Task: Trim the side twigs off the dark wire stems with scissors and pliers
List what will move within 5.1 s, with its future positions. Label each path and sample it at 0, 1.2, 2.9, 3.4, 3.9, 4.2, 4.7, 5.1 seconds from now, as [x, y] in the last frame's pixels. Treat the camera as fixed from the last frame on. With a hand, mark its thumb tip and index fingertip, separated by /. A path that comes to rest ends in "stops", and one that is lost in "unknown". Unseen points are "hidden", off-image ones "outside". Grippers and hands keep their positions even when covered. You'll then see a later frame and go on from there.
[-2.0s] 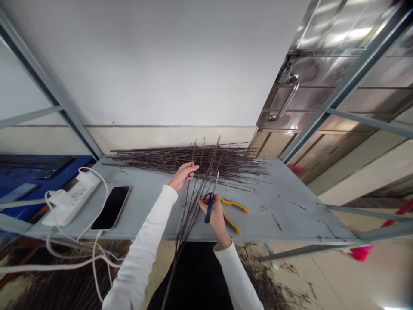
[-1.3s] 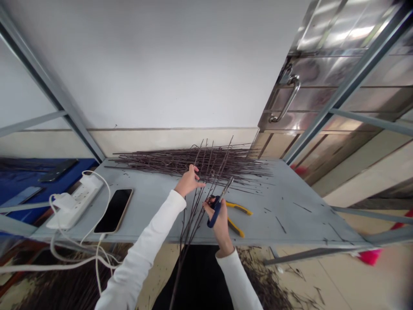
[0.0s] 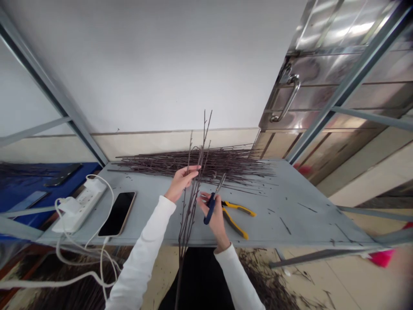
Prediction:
blue-handled scissors: [214, 200] [224, 202] hidden hidden [231, 157] [234, 159] [246, 159] [239, 175]
branched dark wire stem bunch: [192, 202] [193, 202] [202, 192] stops
left hand: [199, 172]/[200, 167] [201, 180]/[202, 177] [204, 186]/[204, 189] stops
right hand: [198, 201]/[207, 198] [215, 198]/[219, 203] unknown

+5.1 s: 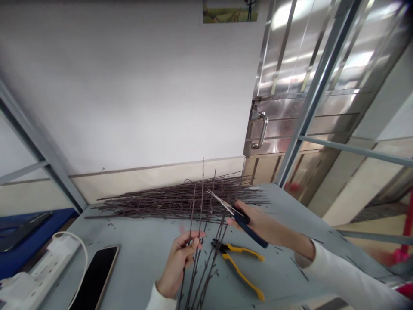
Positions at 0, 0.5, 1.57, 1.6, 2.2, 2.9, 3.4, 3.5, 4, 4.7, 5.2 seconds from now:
blue-handled scissors: [238, 216] [240, 213] [241, 208] [241, 208] [230, 219] [220, 204] [227, 202] [231, 206] [242, 227] [238, 235] [239, 227]
branched dark wire stem bunch: [199, 245] [201, 250] [201, 251] [201, 251] [200, 251] [199, 248] [200, 248] [200, 248] [202, 247] [206, 247] [209, 254]
left hand: [202, 237]/[203, 236] [206, 236]/[205, 233] [202, 234]/[203, 231] [203, 234]/[203, 231] [203, 236]/[203, 232] [200, 236]/[199, 241] [203, 242]/[192, 240] [203, 242]/[191, 241] [206, 242]/[195, 244] [207, 242]/[198, 237] [209, 244]/[204, 237]
right hand: [228, 223]/[240, 220] [238, 217]/[242, 207] [236, 211]/[251, 212] [235, 211]/[252, 213] [216, 220]/[224, 221] [205, 213]/[212, 208] [215, 203]/[220, 205] [219, 206]/[225, 208] [228, 227]/[236, 224] [232, 239]/[240, 229] [252, 228]/[243, 222]

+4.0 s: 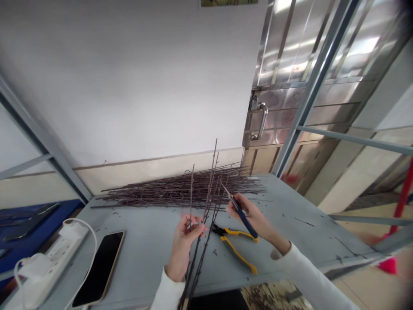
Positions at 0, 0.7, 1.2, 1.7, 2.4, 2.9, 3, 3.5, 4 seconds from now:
blue-handled scissors: [239, 210] [235, 218] [236, 210] [239, 213] [266, 211] [252, 225] [253, 227] [234, 232] [212, 214]
branched dark wire stem bunch: [201, 228] [205, 227] [208, 232] [207, 232] [204, 222] [197, 224] [197, 224] [194, 223] [191, 224]
left hand: [205, 224]/[195, 226] [206, 222]/[198, 220] [208, 223]/[203, 218] [208, 222]/[201, 218] [204, 225]/[197, 219] [198, 221]/[194, 214] [197, 220]/[193, 214] [193, 216]/[188, 210] [189, 214]/[188, 207]
right hand: [226, 211]/[233, 208] [230, 221]/[237, 213] [248, 211]/[240, 205] [242, 211]/[246, 212] [253, 211]/[256, 212] [246, 225]/[244, 230] [247, 229]/[242, 233] [216, 230]/[217, 228] [194, 220]/[201, 218]

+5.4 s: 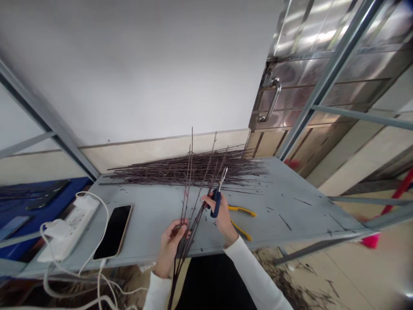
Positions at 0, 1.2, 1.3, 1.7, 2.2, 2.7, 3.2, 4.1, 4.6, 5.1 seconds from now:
blue-handled scissors: [217, 194] [235, 204] [236, 204] [240, 207] [239, 209] [235, 207] [237, 204] [239, 209] [246, 200] [247, 208]
branched dark wire stem bunch: [190, 215] [200, 206] [200, 207] [200, 202] [202, 200] [204, 198] [206, 201] [205, 197] stops
left hand: [187, 225]/[186, 221] [195, 225]/[195, 224] [195, 224]/[195, 223] [197, 224]/[196, 224] [198, 223]/[196, 224] [203, 215]/[200, 216] [205, 214]/[203, 212] [206, 213]/[202, 213] [202, 215]/[198, 214] [201, 218]/[197, 218]
right hand: [203, 195]/[211, 196] [236, 208]/[240, 197] [238, 208]/[241, 196] [244, 212]/[247, 200] [246, 214]/[245, 200] [242, 214]/[238, 201] [241, 210]/[235, 199] [243, 211]/[243, 206] [245, 206]/[250, 200] [246, 214]/[250, 203]

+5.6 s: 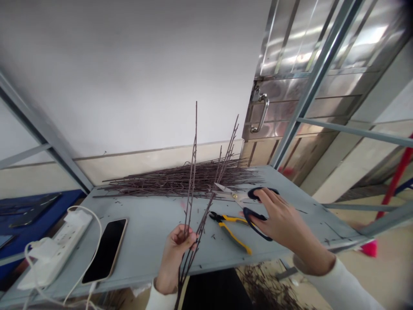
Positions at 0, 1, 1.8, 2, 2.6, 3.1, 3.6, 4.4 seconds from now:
blue-handled scissors: [247, 203] [249, 199] [230, 219] [219, 215] [225, 211] [232, 210] [220, 215] [227, 222]
branched dark wire stem bunch: [196, 211] [196, 216] [196, 216] [195, 214] [196, 218] [192, 223] [199, 219] [199, 220]
left hand: [198, 233]/[191, 236] [195, 229]/[192, 229] [197, 225]/[198, 224] [197, 224]/[198, 224] [201, 235]/[194, 221] [194, 228]/[193, 229] [200, 227]/[200, 228] [202, 230]/[201, 234]
right hand: [246, 208]/[250, 199] [246, 203]/[255, 204] [216, 218]/[222, 218] [203, 217]/[211, 215] [207, 211]/[215, 211] [214, 208]/[222, 209] [211, 214]/[221, 215] [231, 224]/[229, 219]

